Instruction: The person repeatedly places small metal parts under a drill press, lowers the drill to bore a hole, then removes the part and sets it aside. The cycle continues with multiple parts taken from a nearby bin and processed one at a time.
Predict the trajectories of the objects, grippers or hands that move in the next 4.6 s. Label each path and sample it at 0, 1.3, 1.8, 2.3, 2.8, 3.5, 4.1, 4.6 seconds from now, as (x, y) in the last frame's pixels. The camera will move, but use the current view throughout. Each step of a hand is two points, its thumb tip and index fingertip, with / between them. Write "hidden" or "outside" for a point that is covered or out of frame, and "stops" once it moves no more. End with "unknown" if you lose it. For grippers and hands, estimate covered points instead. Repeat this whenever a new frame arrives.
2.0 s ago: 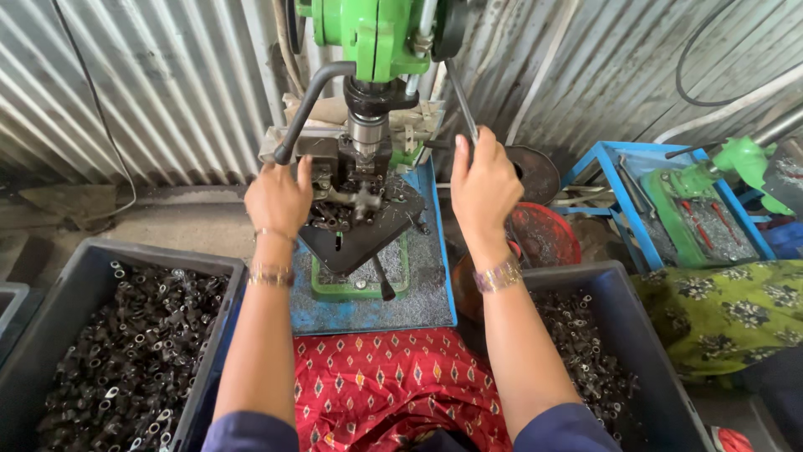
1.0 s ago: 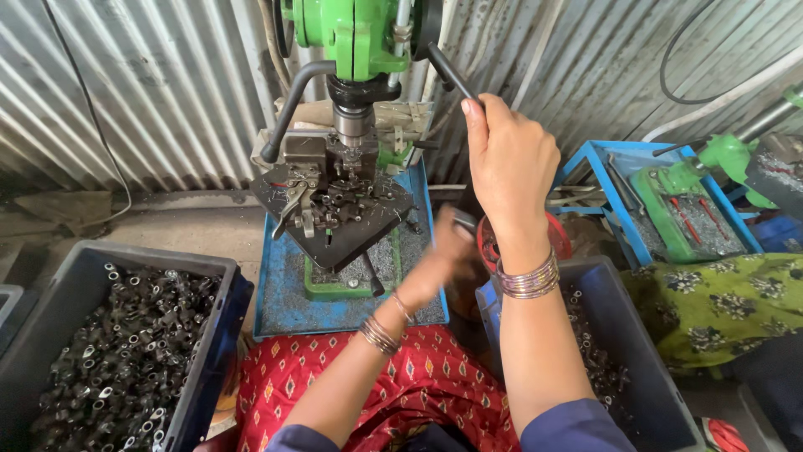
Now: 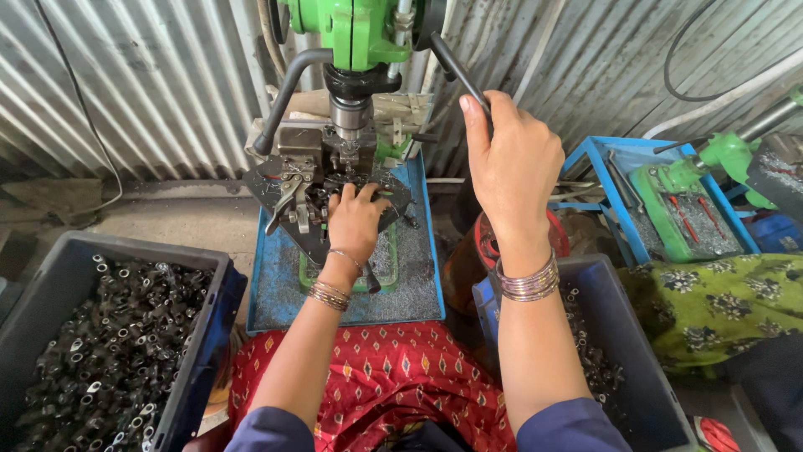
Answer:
drill press feed lever: (460, 73) (462, 76) (461, 80) (449, 96) (456, 97) (458, 97) (455, 95) (451, 95)
metal toggle clamp: (292, 197) (295, 189) (327, 192) stops
left hand: (369, 215)/(386, 205) (324, 199)/(326, 184) (288, 133)/(273, 117) (298, 136)/(293, 132) (300, 135)/(284, 155) (302, 133)/(284, 164) (299, 132)/(284, 162) (296, 132)/(283, 152)
right hand: (467, 97)/(485, 101) (471, 104)/(488, 106) (471, 116)/(487, 116) (449, 129)/(464, 152) (460, 118)/(469, 143) (464, 115)/(470, 141) (462, 113)/(466, 137) (458, 112)/(463, 133)

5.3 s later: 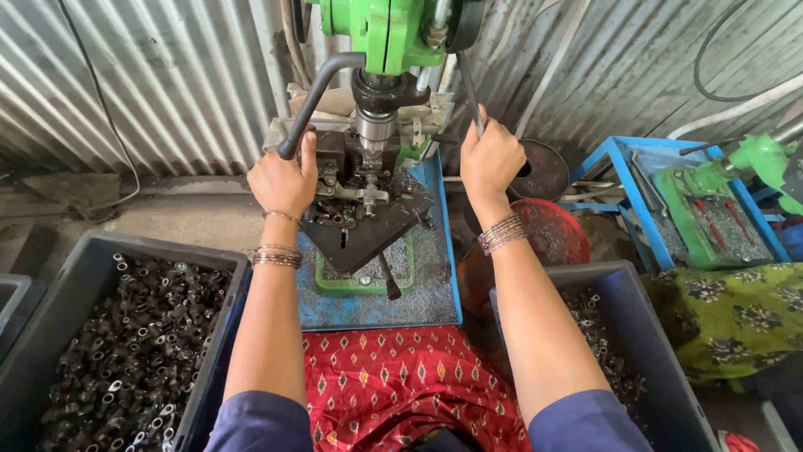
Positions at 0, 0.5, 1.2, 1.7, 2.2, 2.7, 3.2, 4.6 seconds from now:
drill press feed lever: (470, 94) (472, 94) (485, 100) (490, 91) (485, 87) (475, 85) (482, 84) (500, 94)
metal toggle clamp: (345, 192) (347, 194) (318, 197) (309, 199) (309, 199) (309, 199) (309, 199) (330, 205)
small dark metal part: hidden hidden hidden (366, 183) (410, 218) hidden hidden hidden
left hand: (314, 133)/(300, 153) (314, 134)/(297, 161) (314, 181)/(287, 163) (350, 176)/(357, 162) (408, 224)/(398, 205) (406, 195)/(398, 173) (403, 202)/(394, 193) (298, 152)/(275, 147)
right hand: (478, 110)/(480, 128) (476, 107)/(477, 123) (489, 131)/(502, 153) (497, 123)/(515, 144) (492, 122)/(509, 141) (482, 125)/(501, 144) (490, 123)/(508, 140) (505, 126)/(522, 145)

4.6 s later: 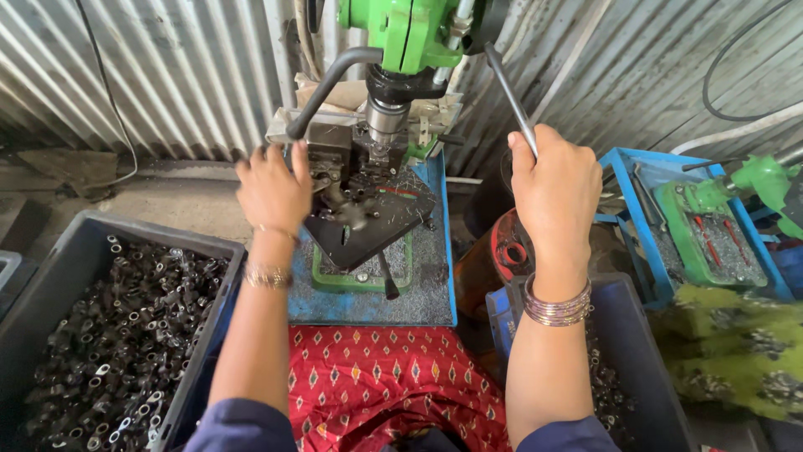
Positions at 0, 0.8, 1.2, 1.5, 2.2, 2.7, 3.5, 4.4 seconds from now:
drill press feed lever: (511, 98) (493, 99) (488, 98) stops
metal toggle clamp: (331, 198) (347, 190) stops
left hand: (301, 142)/(279, 136) (323, 129)/(308, 143) (321, 129)/(320, 123) (321, 130)/(319, 126) (323, 129)/(310, 144) (324, 130)/(312, 140) (323, 129)/(306, 146) (322, 129)/(312, 136)
right hand: (514, 131)/(529, 150) (495, 133)/(502, 134) (490, 132)/(499, 130) (488, 131)/(497, 130) (488, 129)/(497, 127) (490, 127)/(498, 124) stops

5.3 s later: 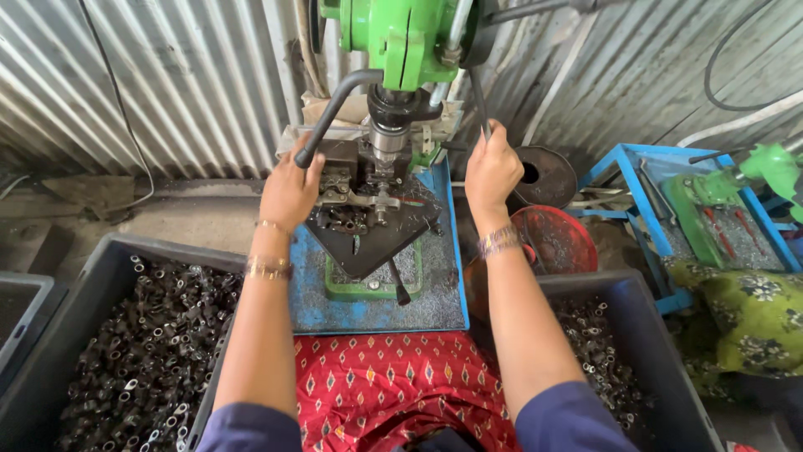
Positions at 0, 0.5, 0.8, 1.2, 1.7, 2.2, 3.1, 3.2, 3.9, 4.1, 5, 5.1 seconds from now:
drill press feed lever: (481, 103) (494, 109) (491, 109) (491, 106) (495, 110) stops
metal toggle clamp: (353, 198) (327, 206) stops
small dark metal part: hidden (382, 185) (380, 185) (452, 271) hidden hidden hidden hidden hidden hidden hidden hidden
small dark metal part: hidden hidden hidden hidden (348, 228) (405, 227) (377, 197) (378, 195) (401, 209) (413, 216) (423, 216) (430, 214)
left hand: (321, 156)/(309, 138) (378, 208)/(379, 189) (359, 181)/(373, 170) (462, 272)/(459, 242) (368, 255)/(357, 229) (406, 226)/(408, 215) (376, 206)/(382, 199) (378, 203)/(383, 195) (399, 212)/(405, 212) (423, 221)/(420, 218) (433, 236)/(428, 219) (442, 216)/(438, 204)
right hand: (485, 129)/(491, 122) (508, 147)/(514, 140) (503, 147)/(508, 146) (503, 145)/(506, 144) (506, 144)/(507, 143) stops

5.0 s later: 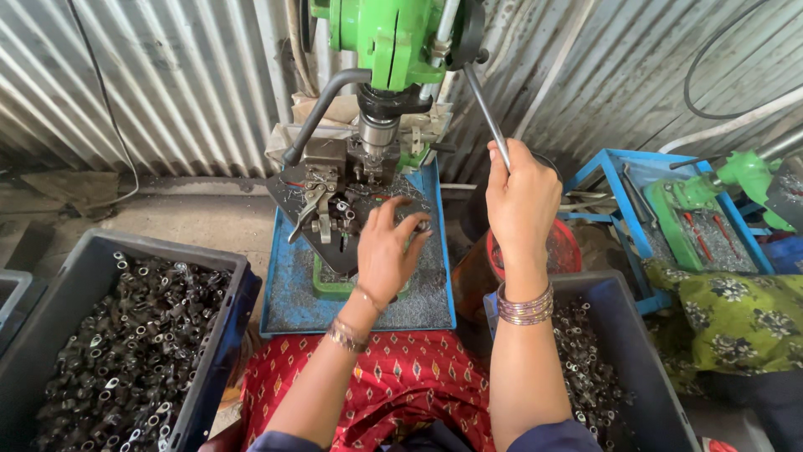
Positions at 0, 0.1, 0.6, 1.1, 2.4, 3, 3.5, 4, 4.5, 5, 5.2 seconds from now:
metal toggle clamp: (316, 203) (316, 203) (316, 203) (316, 203) (344, 201) stops
small dark metal part: (412, 216) (419, 214) (368, 188) (370, 191) hidden hidden hidden hidden hidden hidden hidden
left hand: (422, 235)/(417, 219) (430, 216)/(427, 205) (348, 191)/(364, 181) (368, 199)/(363, 185) (319, 149)/(309, 151) (303, 145)/(303, 154) (298, 141)/(296, 161) (296, 142)/(296, 155) (295, 145)/(293, 141) stops
right hand: (498, 148)/(496, 144) (497, 147)/(497, 145) (495, 148)/(495, 145) (496, 148)/(495, 145) (489, 143)/(500, 153) (483, 143)/(492, 158) (486, 143)/(496, 167) (476, 139)/(489, 152) (474, 138)/(488, 148) stops

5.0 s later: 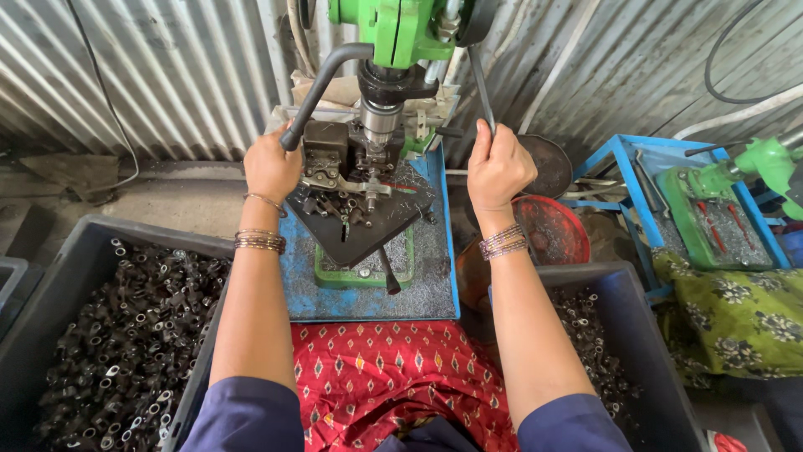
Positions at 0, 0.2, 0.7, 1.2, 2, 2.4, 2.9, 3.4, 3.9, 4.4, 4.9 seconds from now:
drill press feed lever: (482, 89) (481, 89) (481, 88) (481, 87) (479, 87) (481, 88) (481, 88) (478, 89) (500, 88) (495, 82) (492, 80)
metal toggle clamp: (345, 185) (344, 184) (345, 184) (346, 185) (346, 185) (347, 186) (347, 186) (345, 186) (312, 174) (312, 185) (312, 185)
small dark metal part: hidden hidden hidden hidden hidden hidden hidden hidden (375, 172) (385, 185) hidden
left hand: (297, 132)/(295, 124) (298, 132)/(296, 122) (300, 134)/(296, 121) (300, 134)/(296, 120) (299, 135)/(297, 121) (300, 137)/(298, 123) (300, 137)/(299, 123) (287, 143)/(288, 120) (337, 195)/(335, 181) (368, 178)/(374, 171) (388, 231)/(363, 201)
right hand: (480, 120)/(493, 130) (479, 119)/(493, 127) (479, 119)/(491, 127) (479, 118)/(489, 126) (479, 118)/(488, 125) (479, 117)/(489, 124) (479, 117)/(488, 121) (475, 119)/(484, 121) (507, 125)/(520, 143) (502, 116)/(516, 140) (498, 115)/(515, 141)

